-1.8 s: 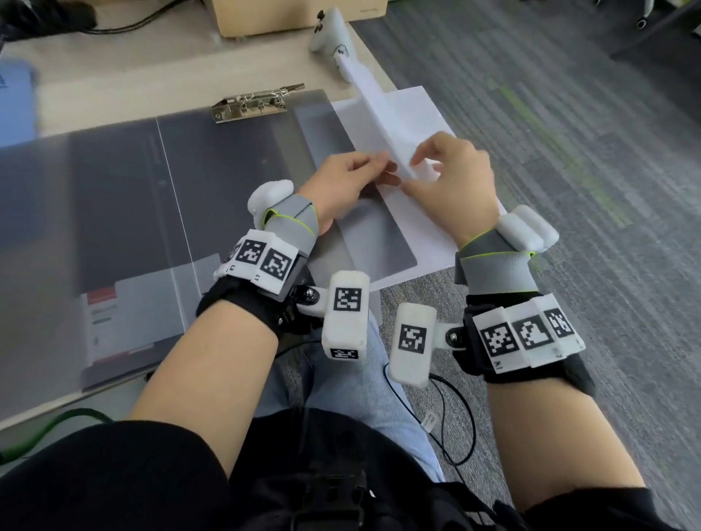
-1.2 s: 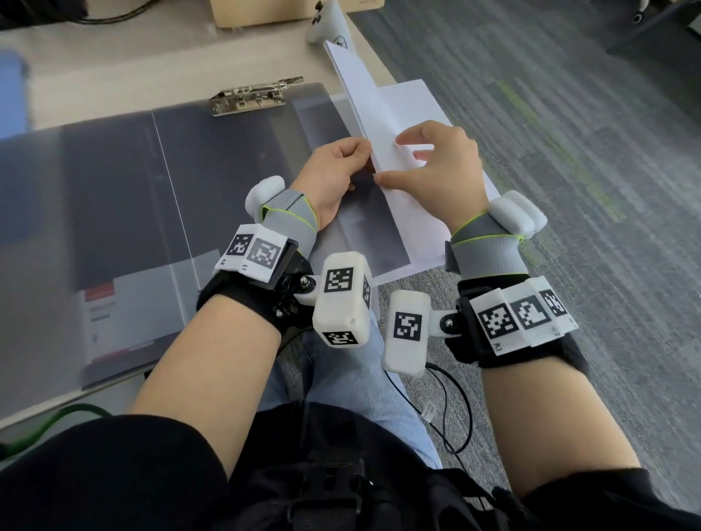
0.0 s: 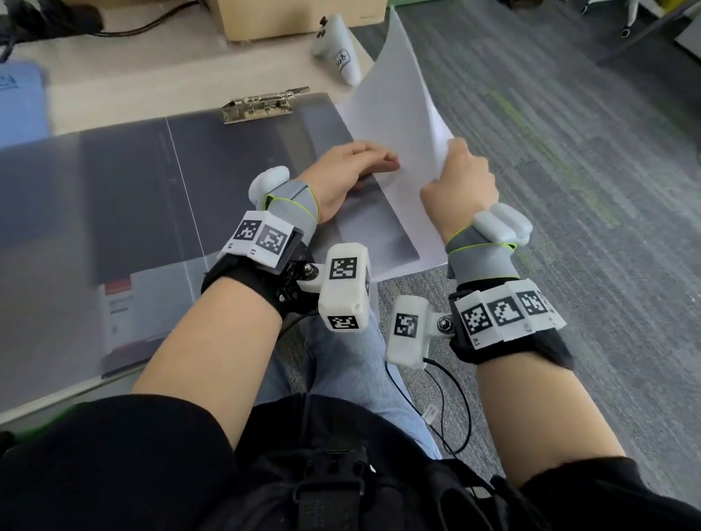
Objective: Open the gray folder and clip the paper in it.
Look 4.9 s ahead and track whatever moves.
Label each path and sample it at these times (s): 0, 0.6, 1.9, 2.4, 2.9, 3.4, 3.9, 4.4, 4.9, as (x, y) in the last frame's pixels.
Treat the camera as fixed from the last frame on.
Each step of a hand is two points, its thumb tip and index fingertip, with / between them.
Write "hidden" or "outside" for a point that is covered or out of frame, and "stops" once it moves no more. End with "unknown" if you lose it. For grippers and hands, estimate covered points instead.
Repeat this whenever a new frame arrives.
white paper sheets: (403, 137) (375, 68) (282, 192) (278, 194) (281, 198) (275, 199) stops
left hand: (384, 154)/(394, 157) (311, 78)/(329, 94) (190, 182)/(189, 137) (191, 183)/(206, 159) (193, 185)/(211, 164) (182, 181)/(205, 181) (182, 180)/(202, 178) (195, 164)/(201, 128) (208, 142)/(233, 122)
right hand: (438, 183)/(450, 157) (488, 90)/(491, 4) (370, 159)/(368, 144) (361, 178)/(358, 177) (366, 167)/(357, 155) (356, 177)/(351, 185) (343, 171)/(352, 164) (324, 159)/(324, 149) (269, 118)/(291, 110)

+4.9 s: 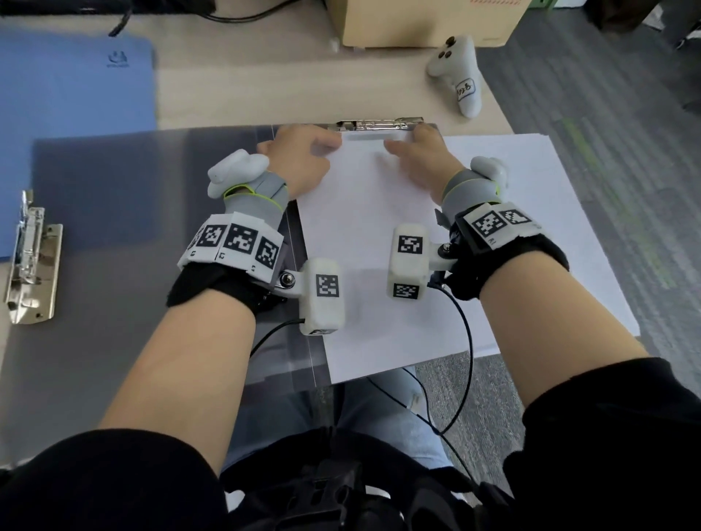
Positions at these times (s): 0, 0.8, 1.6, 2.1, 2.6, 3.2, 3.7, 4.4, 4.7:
white paper sheets: (370, 235) (351, 230) (357, 244) (360, 243) (423, 256) stops
white paper sheets: hidden hidden hidden hidden hidden (560, 231) (560, 231) (570, 219) (562, 221)
left hand: (314, 160)/(343, 141) (325, 166)/(345, 142) (323, 167)/(342, 148) (329, 168)/(346, 141) (381, 214)/(357, 202) (493, 240)/(491, 228) (504, 264)/(521, 247) (541, 225)/(532, 238) (531, 232)/(525, 251)
right hand: (380, 142)/(399, 133) (352, 75)/(349, 114) (330, 121)/(361, 101) (350, 127)/(361, 95) (393, 185)/(392, 143) (549, 222)/(546, 207) (541, 260)/(591, 256) (545, 253)/(553, 239) (521, 253)/(547, 225)

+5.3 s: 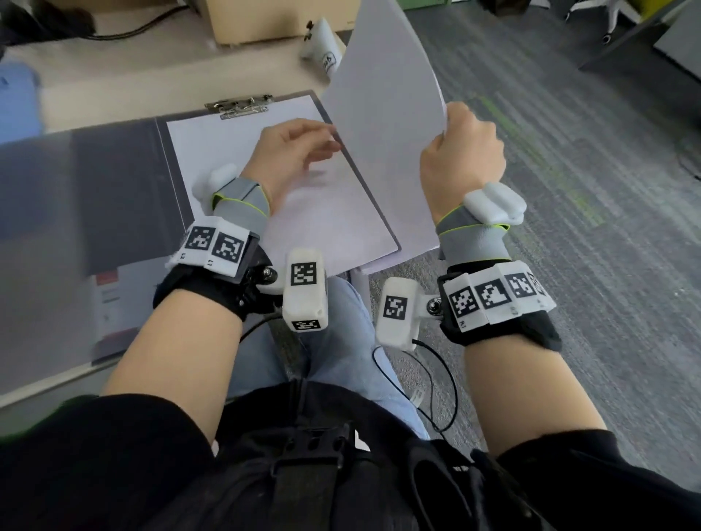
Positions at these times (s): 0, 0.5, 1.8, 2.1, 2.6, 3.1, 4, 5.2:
white paper sheets: (389, 120) (350, 52) (134, 80) (69, 132) (54, 220) (13, 247) (37, 252) (47, 251)
left hand: (329, 136)/(339, 135) (299, 117)/(309, 135) (11, 78)/(25, 79) outside outside outside outside outside
right hand: (452, 140)/(446, 126) (478, 46)/outside (220, 121)/(222, 120) (175, 157)/(168, 142) (145, 226)/(148, 214) (111, 239)/(104, 236) (73, 260)/(132, 168) (82, 262)/(137, 220)

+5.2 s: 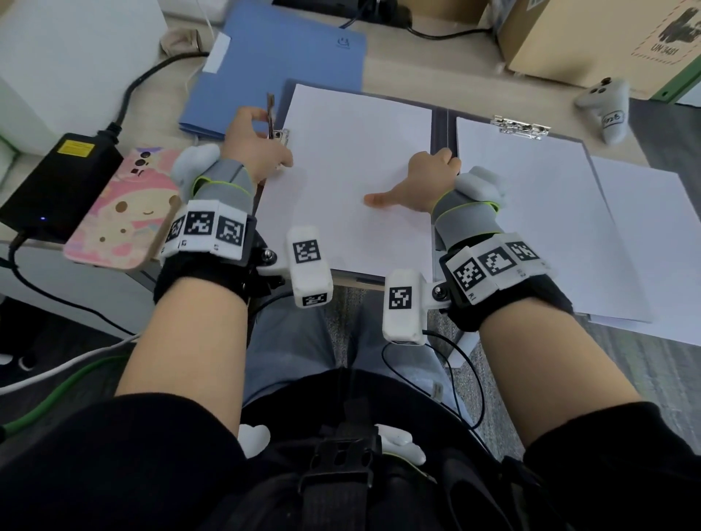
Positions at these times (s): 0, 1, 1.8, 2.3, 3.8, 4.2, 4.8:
gray plastic clip folder: (445, 148) (445, 148) (435, 166) (449, 184) (561, 220) (559, 217) (543, 153)
white paper sheets: (350, 177) (345, 176) (345, 176) (374, 136) hidden hidden hidden
left hand: (293, 166)/(280, 127) (263, 135)/(275, 154) (269, 157)/(267, 168) (301, 84)/(331, 93) (528, 191)/(536, 188) (482, 202)/(457, 175) (456, 159)/(447, 127)
right hand: (363, 197)/(411, 184) (365, 196)/(414, 185) (366, 197)/(413, 177) (379, 178)/(409, 148) (697, 272)/(683, 270) (611, 261)/(633, 253) (605, 198)/(632, 205)

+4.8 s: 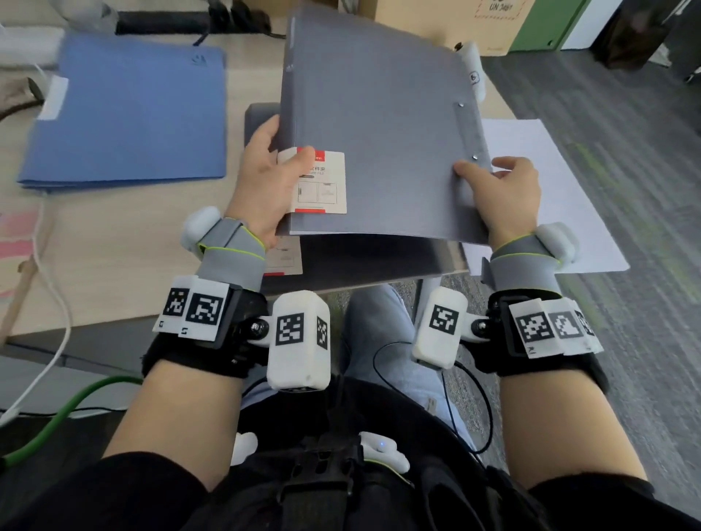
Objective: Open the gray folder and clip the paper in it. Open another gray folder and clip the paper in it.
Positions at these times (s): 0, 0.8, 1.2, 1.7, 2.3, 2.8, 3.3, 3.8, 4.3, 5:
gray plastic clip folder: (381, 131) (193, 113) (122, 83) (104, 86) (109, 80) stops
gray plastic clip folder: (356, 257) (356, 257) (356, 257) (356, 257) (356, 257) (356, 257) (356, 257) (351, 181) (356, 162) (243, 192)
left hand: (308, 155)/(294, 125) (135, 152)/(138, 134) (62, 129)/(70, 110) (27, 127)/(47, 106) (88, 126)/(109, 102) (196, 136)/(214, 124) (248, 194)/(252, 195) (263, 183)/(267, 181) (272, 181)/(269, 177) (126, 89)/(209, 112)
right hand: (459, 159)/(490, 159) (274, 122)/(302, 122) (208, 108)/(231, 94) (202, 121)/(219, 111) (199, 117)/(233, 106) (261, 132)/(246, 126) (409, 176)/(413, 169) (437, 162)/(439, 155) (432, 136)/(416, 116) (165, 86)/(189, 65)

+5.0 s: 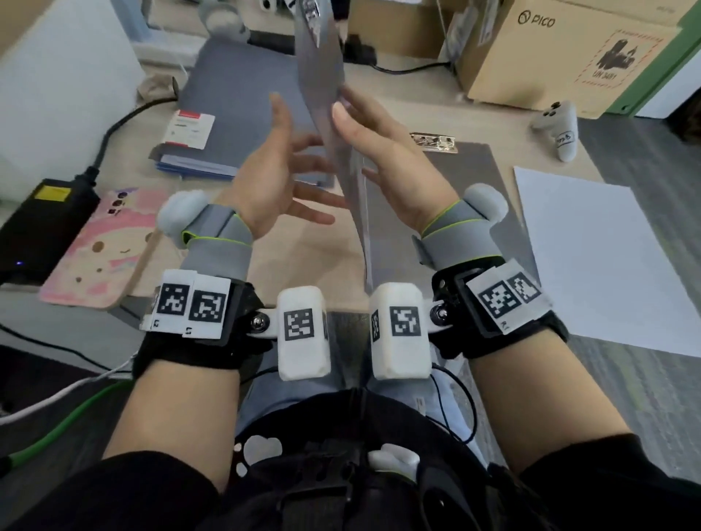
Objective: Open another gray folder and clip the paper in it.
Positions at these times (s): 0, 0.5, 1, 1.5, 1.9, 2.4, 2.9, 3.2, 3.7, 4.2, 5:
gray plastic clip folder: (378, 214) (336, 219) (341, 224) (353, 219) (352, 226) (356, 229) (360, 228) (361, 231) (363, 209) (368, 217) (368, 217)
left hand: (289, 108)/(349, 137) (172, 137)/(192, 138) (179, 203)/(187, 197) (201, 201)/(200, 194) (178, 191)/(178, 192) (177, 146)/(180, 161) (172, 138)/(185, 158) (191, 164)/(199, 136) (310, 153)/(305, 125) (368, 163)/(360, 159) (422, 132)/(428, 135)
right hand: (329, 112)/(339, 94) (231, 171)/(277, 142) (275, 199)/(327, 161) (298, 201)/(331, 160) (295, 209)/(334, 162) (294, 209)/(335, 164) (295, 208)/(337, 163) (297, 206)/(336, 163) (340, 166)/(342, 163) (363, 190)/(360, 175) (431, 167)/(462, 146)

